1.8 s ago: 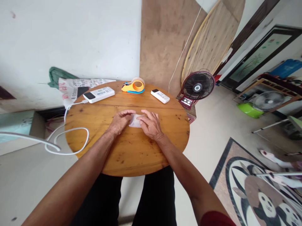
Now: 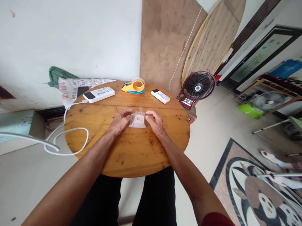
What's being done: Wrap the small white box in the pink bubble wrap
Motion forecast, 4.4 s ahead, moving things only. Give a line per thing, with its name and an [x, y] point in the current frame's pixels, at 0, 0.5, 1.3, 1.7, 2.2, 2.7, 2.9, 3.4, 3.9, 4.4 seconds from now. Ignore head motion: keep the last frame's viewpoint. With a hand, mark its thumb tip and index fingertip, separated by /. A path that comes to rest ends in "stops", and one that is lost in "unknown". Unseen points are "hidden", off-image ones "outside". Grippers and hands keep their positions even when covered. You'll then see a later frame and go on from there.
strip of clear tape: [141, 110] [141, 110] [142, 113] [143, 112] [143, 115] [143, 115] [143, 115] [143, 117] hidden hidden
left hand: [136, 116]/[134, 112] [138, 117]/[135, 112] [140, 119]/[136, 110] [141, 118]/[136, 110] [142, 118]/[141, 114] [140, 118]/[139, 118] [140, 118]/[139, 118] [138, 118]/[140, 119] [142, 120]/[139, 120] [139, 119]/[138, 118]
right hand: [147, 117]/[146, 114] [147, 113]/[147, 109] [141, 109]/[141, 105] [142, 109]/[141, 106] [142, 115]/[138, 112] [143, 115]/[138, 116] [145, 112]/[140, 110] [140, 118]/[138, 117] stops

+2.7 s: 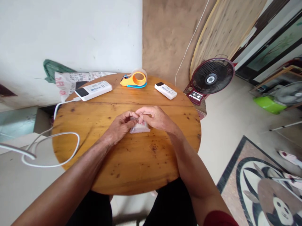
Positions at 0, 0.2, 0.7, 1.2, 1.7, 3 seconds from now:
left hand: [139, 121]/[139, 120] [139, 121]/[138, 119] [137, 121]/[139, 121] [142, 122]/[138, 122] [138, 122]/[137, 120] [138, 119]/[137, 114]
right hand: [143, 117]/[136, 119] [145, 112]/[139, 110] [140, 119]/[138, 118] [140, 122]/[137, 118] [140, 121]/[137, 117] [140, 119]/[137, 116]

